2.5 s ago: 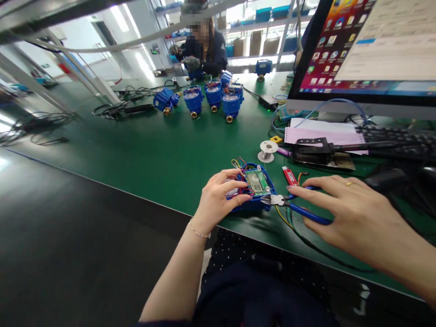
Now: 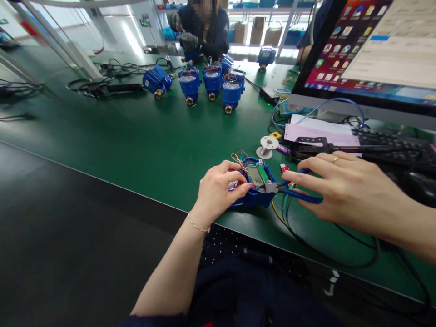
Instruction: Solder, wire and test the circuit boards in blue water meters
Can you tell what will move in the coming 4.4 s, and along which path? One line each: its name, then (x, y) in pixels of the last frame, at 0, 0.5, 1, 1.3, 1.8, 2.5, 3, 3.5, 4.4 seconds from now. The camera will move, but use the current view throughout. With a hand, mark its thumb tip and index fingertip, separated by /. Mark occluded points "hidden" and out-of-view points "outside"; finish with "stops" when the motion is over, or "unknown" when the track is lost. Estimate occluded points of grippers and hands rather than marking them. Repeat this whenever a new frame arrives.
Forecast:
right hand: (297, 186)/(285, 177) (304, 189)/(287, 182) (293, 185)/(282, 178) (293, 185)/(282, 178) (293, 187)/(282, 177) (292, 194)/(282, 179) (298, 195)/(289, 185) (294, 195)/(284, 180) (298, 193)/(286, 184)

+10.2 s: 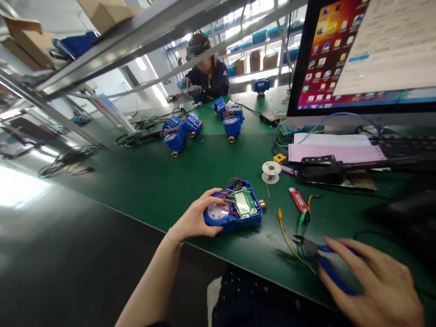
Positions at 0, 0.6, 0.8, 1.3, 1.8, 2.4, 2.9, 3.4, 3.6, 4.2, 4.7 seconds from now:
blue-handled cutting pliers: (323, 256) (268, 273) (265, 273) (286, 235) (270, 196) (266, 194) stops
blue water meter: (233, 209) (230, 220) (230, 220) (232, 218) (234, 205) stops
left hand: (220, 227)/(225, 203) (244, 264)/(246, 265) (219, 264)/(218, 276) (230, 240)/(230, 212) (238, 210)/(241, 185) stops
right hand: (320, 257)/(322, 242) (279, 275)/(266, 260) (284, 277)/(269, 262) (297, 239)/(286, 220) (277, 198)/(270, 188) (273, 194)/(266, 184) (272, 191)/(264, 183) (270, 189)/(263, 183) (275, 189)/(266, 186) (275, 195)/(265, 186) (273, 193)/(263, 186)

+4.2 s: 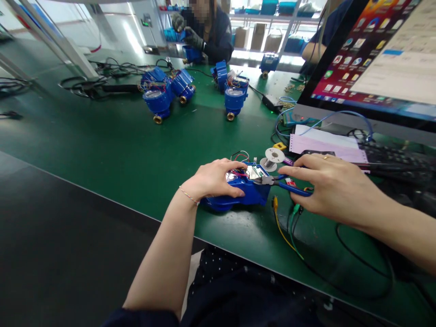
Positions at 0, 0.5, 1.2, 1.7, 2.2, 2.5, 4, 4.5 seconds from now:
blue water meter: (238, 188) (238, 188) (238, 189) (236, 188) (236, 188) (237, 188) (206, 159) (211, 90)
left hand: (243, 195)/(247, 167) (243, 195)/(247, 167) (243, 195)/(247, 168) (243, 193)/(246, 167) (243, 195)/(247, 167) (243, 194)/(246, 167) (204, 178)/(203, 161) (214, 99)/(209, 87)

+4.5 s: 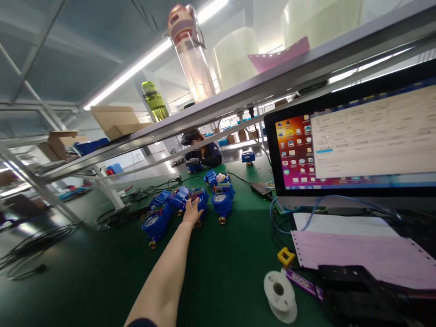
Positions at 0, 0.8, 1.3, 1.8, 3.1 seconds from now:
blue water meter: (198, 203) (195, 213) stops

